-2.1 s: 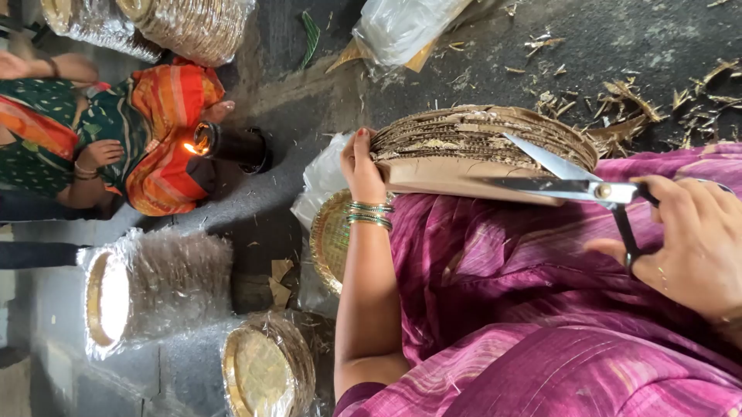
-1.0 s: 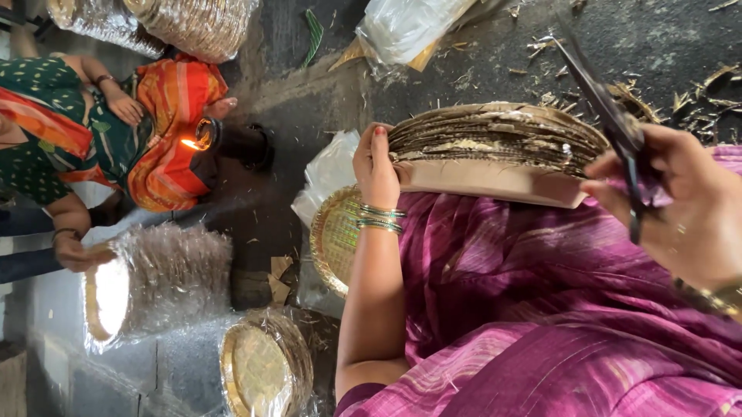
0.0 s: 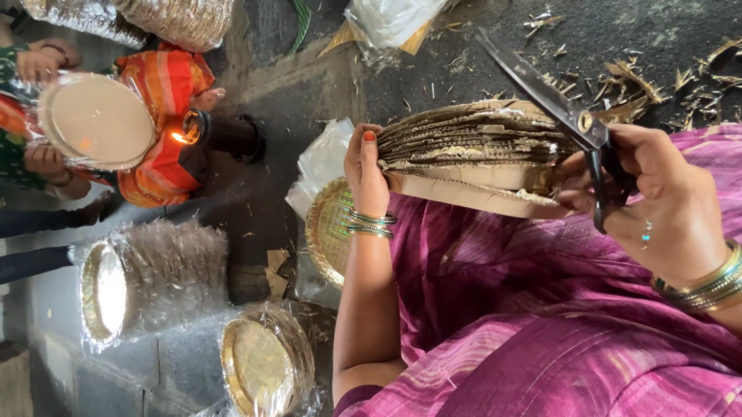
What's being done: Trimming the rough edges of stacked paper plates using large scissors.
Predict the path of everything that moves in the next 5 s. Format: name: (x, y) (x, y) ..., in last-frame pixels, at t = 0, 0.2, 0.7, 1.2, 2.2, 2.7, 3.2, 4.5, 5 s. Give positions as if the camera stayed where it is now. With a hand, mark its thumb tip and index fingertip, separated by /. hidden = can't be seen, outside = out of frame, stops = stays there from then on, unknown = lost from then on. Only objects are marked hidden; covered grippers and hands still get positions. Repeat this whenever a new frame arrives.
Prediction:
large black-handled scissors: (587, 125) (567, 132) hidden hidden (635, 148) (622, 150) (625, 162) (638, 126) (672, 121)
stack of gold paper plates: (478, 154) (476, 156) (488, 149) (487, 146) (491, 143) (490, 151) (494, 151) (492, 152) (497, 157)
left hand: (368, 133)/(383, 137) (366, 134)/(381, 137) (360, 132)/(378, 140) (360, 131)/(377, 136) (362, 128)/(382, 135) (366, 129)/(383, 133) (374, 131)/(386, 131) (380, 128)/(390, 132) (382, 130)/(392, 132)

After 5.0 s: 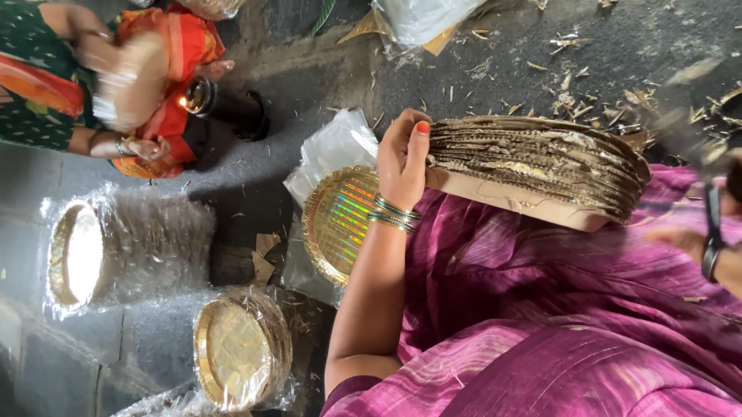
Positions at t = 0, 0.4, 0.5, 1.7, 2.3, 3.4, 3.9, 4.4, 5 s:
large black-handled scissors: (701, 162) (656, 168) (650, 168) (718, 138) (731, 191) (621, 185) (637, 197) (626, 177) (649, 177)
stack of gold paper plates: (533, 170) (539, 176) (538, 177) (532, 173) (512, 156) (526, 164) (530, 164) (536, 163) (552, 163)
left hand: (424, 125)/(430, 129) (432, 130)/(434, 136) (432, 131)/(435, 137) (424, 127)/(431, 134) (395, 111)/(403, 133) (428, 112)/(431, 123) (430, 113)/(433, 123) (447, 112)/(452, 120) (467, 112)/(468, 114)
right hand: (632, 227)/(684, 159) (645, 236)/(690, 164) (641, 235)/(683, 163) (684, 226)/(695, 206) (697, 292)/(678, 278) (608, 237)/(651, 173) (614, 260)/(656, 200) (619, 228)/(663, 180) (639, 233)/(694, 170)

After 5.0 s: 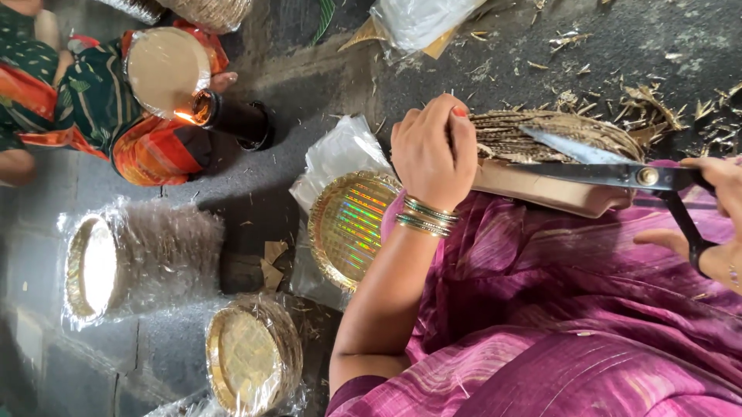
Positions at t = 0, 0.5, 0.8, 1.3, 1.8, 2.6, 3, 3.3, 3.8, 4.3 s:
large black-handled scissors: (647, 176) (693, 143) (679, 138) (629, 151) (710, 178) (623, 175) (655, 173) (645, 173) (689, 145) (665, 165)
stack of gold paper plates: (545, 162) (550, 155) (541, 161) (526, 174) (519, 166) (505, 154) (505, 151) (521, 154) (533, 158) (547, 157)
left hand: (460, 115)/(462, 117) (465, 113)/(466, 114) (445, 118)/(457, 114) (432, 131)/(445, 132) (388, 118)/(404, 136) (392, 107)/(405, 121) (392, 110)/(408, 125) (407, 107)/(421, 123) (426, 104)/(432, 120) (452, 101)/(455, 115)
right hand: (639, 232)/(692, 169) (637, 199)/(683, 144) (625, 200)/(665, 161) (600, 216)/(639, 141) (660, 245)/(712, 170) (615, 229)/(678, 156) (626, 238)/(654, 189) (628, 232)/(693, 159) (653, 226)/(668, 192) (650, 230)/(713, 152)

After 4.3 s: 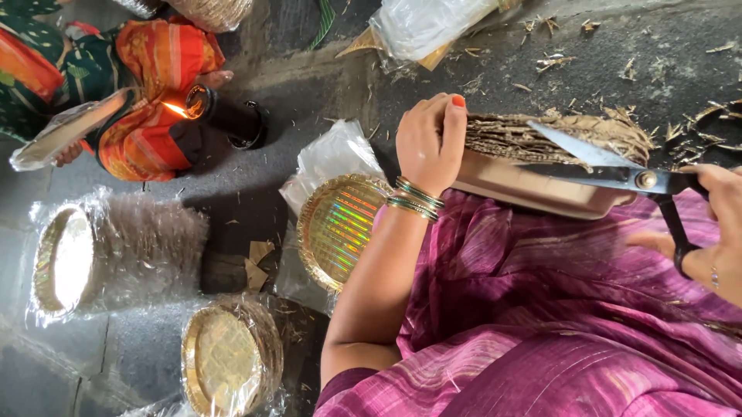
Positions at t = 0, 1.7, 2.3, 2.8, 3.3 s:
stack of gold paper plates: (545, 162) (526, 167) (543, 161) (529, 240) (507, 192)
left hand: (459, 103)/(459, 118) (411, 125)/(425, 143) (450, 135)/(451, 140) (404, 181)/(438, 148) (550, 202)/(516, 218)
right hand: (630, 240)/(689, 169) (621, 287)/(649, 183) (586, 205)/(665, 104) unknown

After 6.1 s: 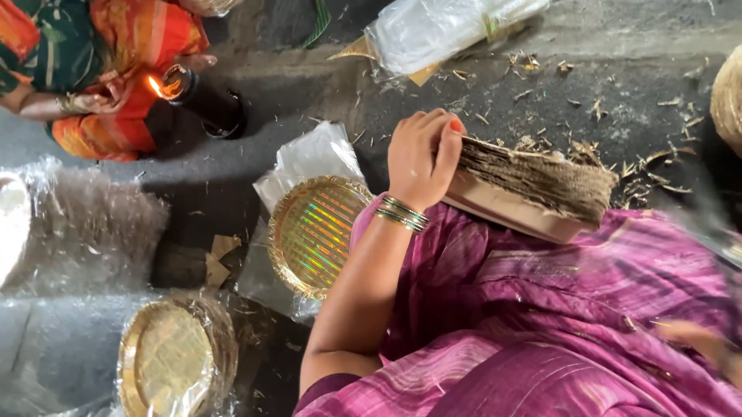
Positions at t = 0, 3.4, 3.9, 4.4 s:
stack of gold paper plates: (527, 188) (639, 239) (608, 243) (583, 190)
single gold paper plate: hidden (638, 228) (638, 192) (638, 152)
left hand: (457, 128)/(456, 137) (531, 175)/(525, 139) (537, 208)/(509, 146) (488, 178)/(457, 120)

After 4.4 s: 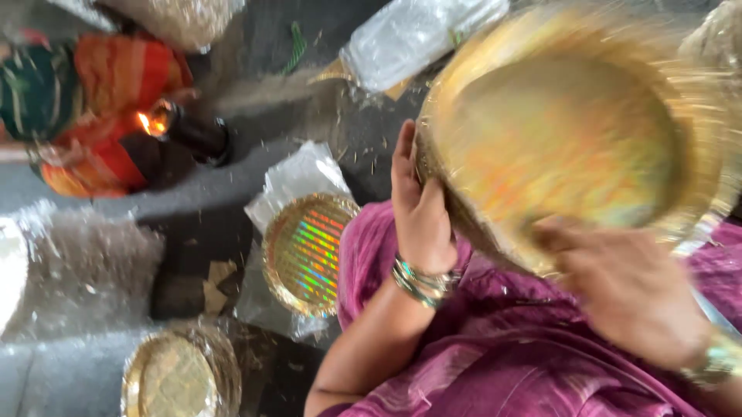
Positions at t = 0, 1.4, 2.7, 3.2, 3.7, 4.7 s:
large black-handled scissors: (719, 315) (719, 315) hidden hidden (723, 350) (645, 220)
stack of gold paper plates: (545, 180) outside stops
stack of gold paper plates: hidden hidden (519, 225) (467, 191) (413, 157) (411, 176)
left hand: (440, 175)/(407, 124) (456, 163)/(469, 152) (380, 164)/(405, 176) (369, 142)/(381, 156) (308, 132)/(318, 127) (473, 92)/(468, 68)
right hand: (580, 270)/(585, 263) outside (627, 288)/(630, 268) unknown

